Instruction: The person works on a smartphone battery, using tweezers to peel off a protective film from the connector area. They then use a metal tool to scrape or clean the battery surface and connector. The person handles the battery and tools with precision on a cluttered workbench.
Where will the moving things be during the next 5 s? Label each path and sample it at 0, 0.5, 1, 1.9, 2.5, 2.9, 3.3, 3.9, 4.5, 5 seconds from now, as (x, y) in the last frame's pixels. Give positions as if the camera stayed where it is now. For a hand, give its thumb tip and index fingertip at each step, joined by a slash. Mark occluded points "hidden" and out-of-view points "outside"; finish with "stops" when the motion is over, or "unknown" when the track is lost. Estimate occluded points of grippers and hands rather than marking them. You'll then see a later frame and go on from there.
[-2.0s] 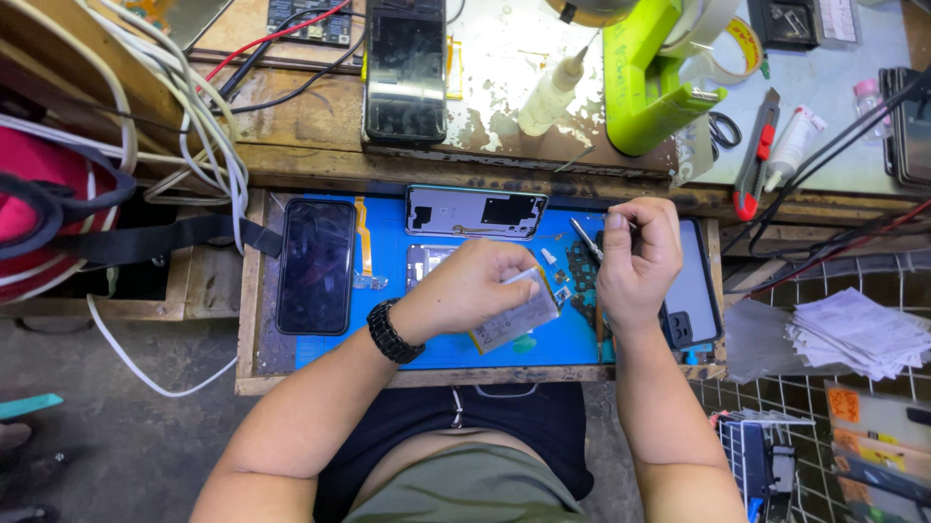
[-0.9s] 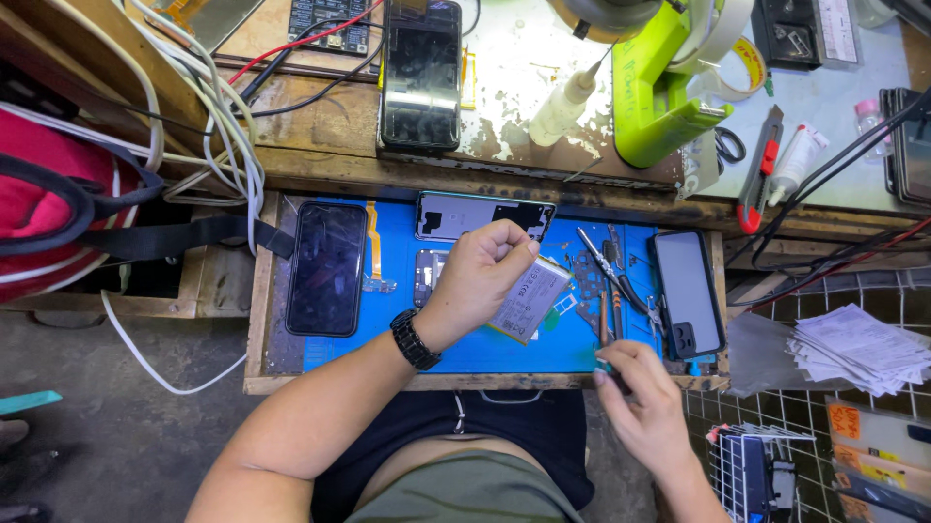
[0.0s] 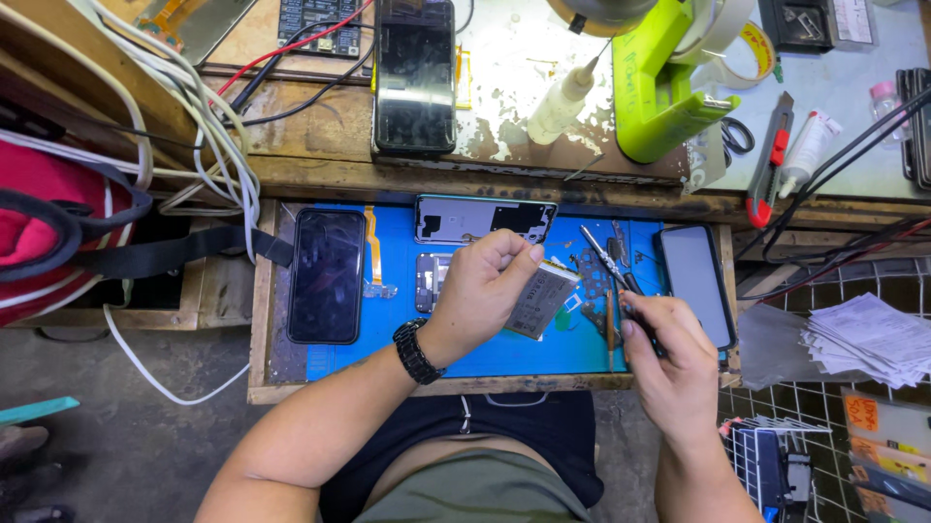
black metal tweezers: (640, 321) (592, 278) (593, 278) (595, 281) (585, 277) stops
right hand: (627, 323)/(627, 296) (582, 288)/(577, 261) (586, 289)/(580, 262) (583, 289)/(583, 264) (576, 291)/(572, 262) (576, 292)/(570, 263) (575, 290)/(570, 263) (574, 293)/(570, 268) stops

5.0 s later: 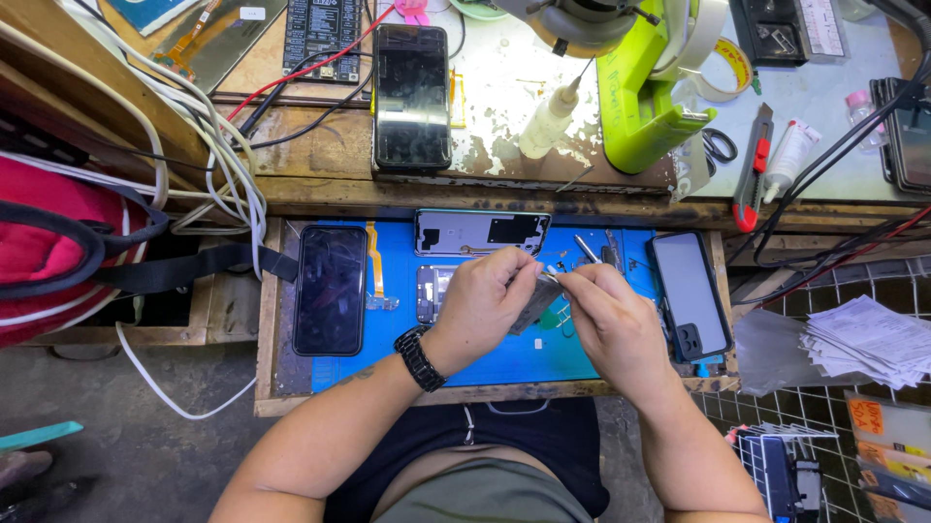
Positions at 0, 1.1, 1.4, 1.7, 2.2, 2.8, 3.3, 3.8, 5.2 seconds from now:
black metal tweezers: (575, 286) (575, 299) (577, 304) (574, 303) (574, 303) (575, 297) (574, 299) (576, 297) (583, 305)
right hand: (570, 297)/(560, 276) (571, 297)/(559, 294) (569, 305)/(557, 290) (567, 306)/(558, 286) (566, 306)/(555, 288) (567, 299)/(557, 300) (569, 299)/(557, 300) (572, 294)/(558, 297) (571, 303)/(564, 296)

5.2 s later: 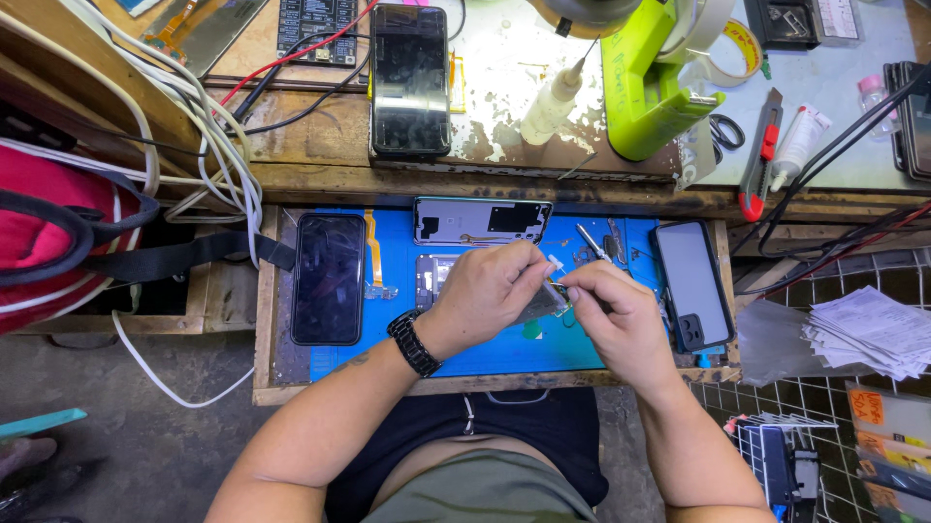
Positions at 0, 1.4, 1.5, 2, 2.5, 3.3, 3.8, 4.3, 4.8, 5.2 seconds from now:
silver phone battery with yellow edge: (527, 301) (515, 316) (513, 317) (508, 322) (506, 323) (502, 327) (502, 328) (504, 327) (513, 329) (523, 328)
left hand: (551, 268)/(538, 268) (548, 276)/(536, 281) (549, 279)/(536, 282) (549, 290)/(534, 292) (550, 291)/(531, 293) (549, 295)/(523, 297) (550, 299)/(526, 299) (552, 300)/(528, 302) (546, 299)/(541, 298) (544, 313)/(551, 289)
right hand: (572, 293)/(565, 285) (570, 315)/(562, 286) (573, 317)/(561, 288) (575, 318)/(557, 300) (574, 321)/(553, 304) (570, 325)/(555, 306) (566, 329)/(550, 310) (574, 317)/(567, 302) (554, 314)/(554, 299) (563, 310)/(562, 295)

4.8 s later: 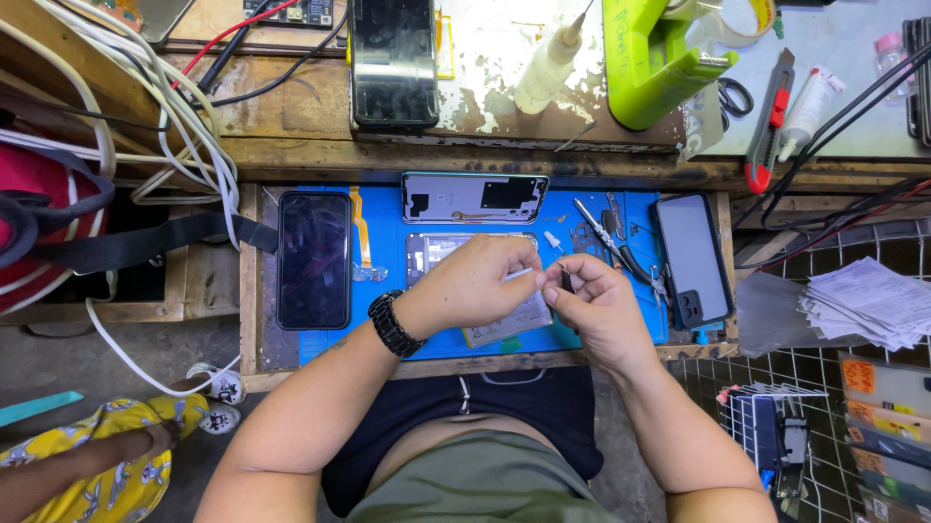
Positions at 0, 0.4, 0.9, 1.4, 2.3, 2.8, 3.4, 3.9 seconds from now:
silver phone battery with yellow edge: (505, 311) (515, 310) (522, 302) (549, 201) (535, 213) (539, 218) (532, 210) (541, 222)
black metal tweezers: (566, 282) (574, 277) (586, 271) (617, 264) (596, 278) (599, 288) stops
left hand: (540, 279)/(535, 277) (538, 293)/(545, 268) (541, 256)/(543, 242) (555, 247)/(548, 188) (548, 242)/(534, 191) (550, 248)/(538, 197) (544, 240)/(533, 186) (549, 251)/(539, 191)
right hand: (549, 293)/(549, 277) (558, 289)/(557, 273) (569, 271)/(562, 257) (600, 244)/(608, 240) (582, 272)/(585, 265) (577, 275)/(587, 272) (602, 281)/(603, 252) (593, 278)/(603, 263)

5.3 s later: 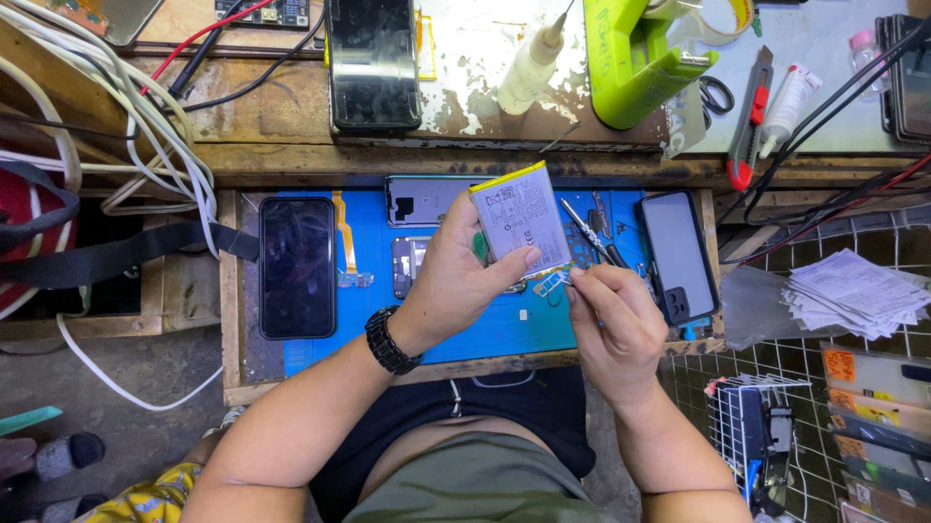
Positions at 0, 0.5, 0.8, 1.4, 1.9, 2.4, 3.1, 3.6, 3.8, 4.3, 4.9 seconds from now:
black metal tweezers: (586, 299) (582, 302) (558, 312) (557, 304) (568, 293) (571, 288) (575, 291) stops
right hand: (568, 286)/(575, 267) (565, 298)/(572, 276) (552, 299)/(555, 277) (549, 293)/(551, 268) (555, 287)/(558, 262) (551, 286)/(556, 261) (553, 289)/(556, 264) stops

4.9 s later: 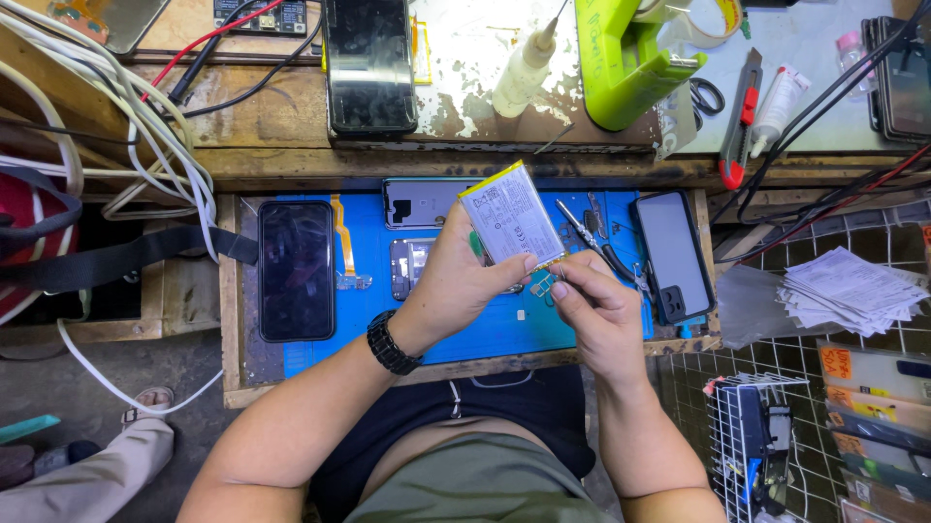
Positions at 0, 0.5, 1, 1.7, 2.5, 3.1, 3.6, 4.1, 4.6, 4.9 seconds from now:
left hand: (530, 258)/(507, 195) (530, 262)/(509, 200) (533, 262)/(512, 200) (536, 263)/(515, 205) (535, 263)/(517, 213) (532, 263)/(510, 206) stops
right hand: (556, 289)/(549, 268) (554, 288)/(550, 267) (556, 288)/(550, 269) (556, 287)/(550, 272) (555, 287)/(554, 275) (571, 280)/(570, 268) (552, 286)/(561, 268) stops

